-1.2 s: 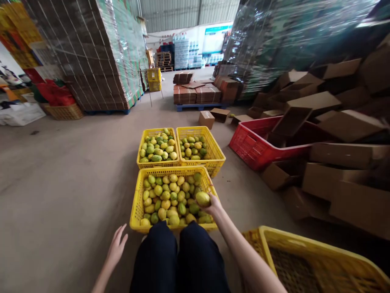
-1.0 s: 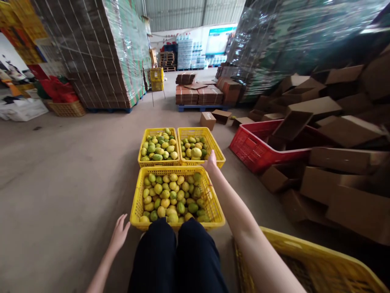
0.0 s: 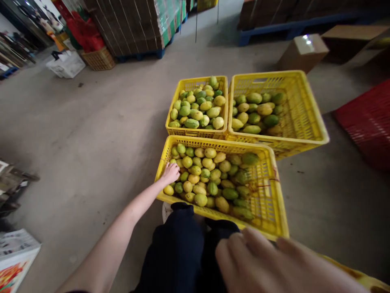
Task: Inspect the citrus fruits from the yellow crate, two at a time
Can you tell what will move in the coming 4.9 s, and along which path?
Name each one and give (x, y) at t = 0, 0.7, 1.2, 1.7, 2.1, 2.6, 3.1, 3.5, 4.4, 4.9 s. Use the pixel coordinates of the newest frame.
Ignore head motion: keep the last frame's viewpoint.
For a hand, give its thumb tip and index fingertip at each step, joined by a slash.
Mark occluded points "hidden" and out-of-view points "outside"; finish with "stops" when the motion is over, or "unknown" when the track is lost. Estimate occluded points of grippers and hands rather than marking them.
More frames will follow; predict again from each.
pale yellow lemon: hidden hidden (182, 172) (179, 172) (177, 174) (184, 163) (197, 151) (201, 160) (196, 163) (196, 165)
deep yellow lemon: hidden (220, 203) (222, 205) (218, 203) (218, 198) (247, 179) (244, 168) (252, 185) (243, 185) (244, 186)
left hand: (177, 172)/(179, 173) (182, 168)/(183, 162) (183, 176)/(180, 168) (173, 171)/(178, 173) (171, 171)/(175, 172) (191, 173)/(190, 151) (207, 174)/(198, 142) (216, 184)/(198, 143) (210, 186)/(195, 143) (210, 182)/(196, 147)
right hand: (217, 263)/(206, 266) (213, 191)/(211, 187) (224, 205)/(225, 203) (219, 203)/(219, 203) (214, 194)/(221, 197) (258, 172)/(237, 150) (224, 179)/(246, 152) (224, 189)/(267, 159) (218, 189)/(258, 158) (219, 190)/(257, 157)

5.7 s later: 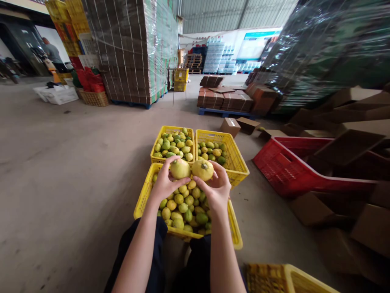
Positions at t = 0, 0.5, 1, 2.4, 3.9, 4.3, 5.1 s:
pale yellow lemon: (180, 169) (178, 168) (171, 172) (166, 170) (169, 169) (168, 170) (167, 171)
deep yellow lemon: (202, 170) (198, 174) (192, 175) (191, 172) (191, 174) (195, 179) (195, 179)
left hand: (189, 179)/(179, 158) (177, 167)/(178, 160) (165, 160)/(175, 162) (159, 161)/(167, 160) (161, 160)/(169, 156) (163, 158)/(170, 158) (161, 160)/(168, 159)
right hand: (193, 177)/(208, 163) (203, 167)/(200, 166) (197, 166)/(189, 167) (188, 171)/(191, 162) (199, 166)/(196, 165) (198, 166)/(196, 168) (199, 165)/(196, 168)

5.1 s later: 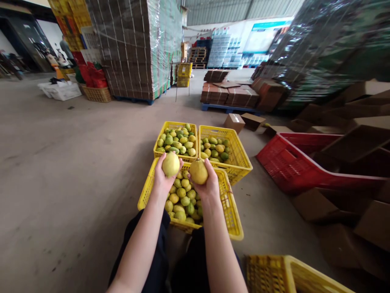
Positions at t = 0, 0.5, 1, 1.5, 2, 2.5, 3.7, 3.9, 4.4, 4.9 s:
pale yellow lemon: (171, 164) (171, 164) (170, 163) (170, 162) (173, 164) (173, 162) (174, 162) (174, 162) (178, 158) (180, 161)
deep yellow lemon: (199, 172) (197, 172) (195, 172) (196, 173) (197, 173) (195, 170) (195, 170) (195, 170) (202, 164) (203, 163)
left hand: (165, 153)/(172, 152) (165, 153)/(171, 150) (163, 154)/(172, 152) (163, 152)/(168, 152) (166, 156)/(174, 151) (165, 158)/(175, 155) (167, 157)/(176, 156) (167, 157)/(175, 155) (188, 165)/(174, 148) (191, 166)/(182, 152)
right hand: (203, 158)/(200, 161) (202, 160)/(198, 162) (202, 160)/(195, 163) (198, 160)/(195, 163) (203, 161)/(195, 162) (200, 163)/(195, 162) (200, 163)/(197, 163) (199, 162)/(197, 163) (193, 167)/(212, 155) (195, 167)/(211, 155)

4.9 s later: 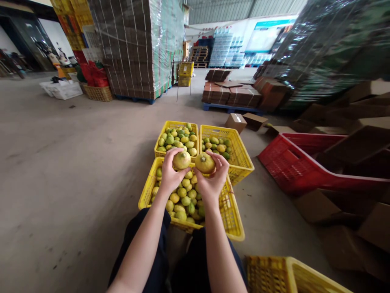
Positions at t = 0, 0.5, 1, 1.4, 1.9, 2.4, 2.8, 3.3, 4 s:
pale yellow lemon: (182, 160) (181, 160) (180, 160) (178, 158) (172, 164) (174, 167) stops
deep yellow lemon: (205, 163) (205, 163) (204, 163) (205, 164) (204, 172) (202, 171) (202, 171) (199, 172) (199, 168)
left hand: (192, 166)/(183, 151) (192, 166)/(184, 151) (192, 167)/(182, 150) (184, 162)/(175, 145) (166, 151)/(174, 149) (166, 156)/(171, 148) (165, 159)/(172, 149) (166, 160)/(172, 151) (166, 160)/(172, 153)
right hand: (197, 166)/(213, 155) (196, 167)/(212, 156) (196, 168)/(213, 155) (197, 166)/(217, 156) (211, 162)/(202, 158) (213, 163)/(206, 155) (213, 165)/(207, 156) (211, 167)/(205, 158) (206, 164)/(203, 157)

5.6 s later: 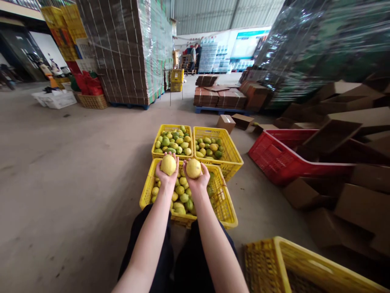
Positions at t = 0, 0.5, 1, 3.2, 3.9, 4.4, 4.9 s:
pale yellow lemon: (169, 165) (146, 165) (150, 162) hidden hidden hidden hidden
deep yellow lemon: (194, 168) (183, 150) (177, 139) hidden hidden hidden hidden
yellow lemon with brown scars: hidden hidden hidden (172, 189) (180, 189) (174, 164) (168, 163)
left hand: (162, 160)/(165, 153) (141, 162)/(142, 156) (146, 159)/(145, 152) (158, 176)/(159, 178) (176, 187)/(173, 188) (157, 158)/(165, 159) (159, 163)/(165, 161)

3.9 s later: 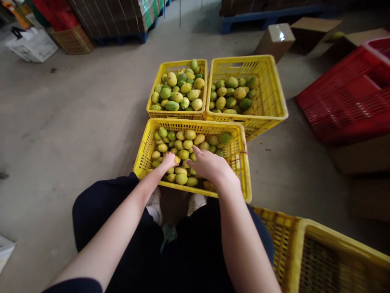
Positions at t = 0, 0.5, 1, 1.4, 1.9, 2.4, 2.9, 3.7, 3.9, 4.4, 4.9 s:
yellow lemon with brown scars: (175, 160) (133, 142) (118, 143) (91, 127) hidden hidden hidden (106, 152) (115, 151) (115, 152) (107, 152)
green lemon: hidden hidden hidden (186, 164) (190, 156) (203, 122) (193, 130) (189, 137) (190, 135) (190, 127) (191, 127)
left hand: (178, 151)/(174, 153) (134, 123)/(149, 123) (142, 129)/(151, 126) (148, 127)/(154, 124) (152, 116)/(165, 117) (154, 113)/(167, 118) (153, 114)/(163, 120) (159, 124)/(165, 123) (157, 126)/(161, 125) stops
right hand: (187, 159)/(192, 149) (189, 161)/(195, 151) (195, 180)/(197, 174) (183, 164)/(187, 162) unknown

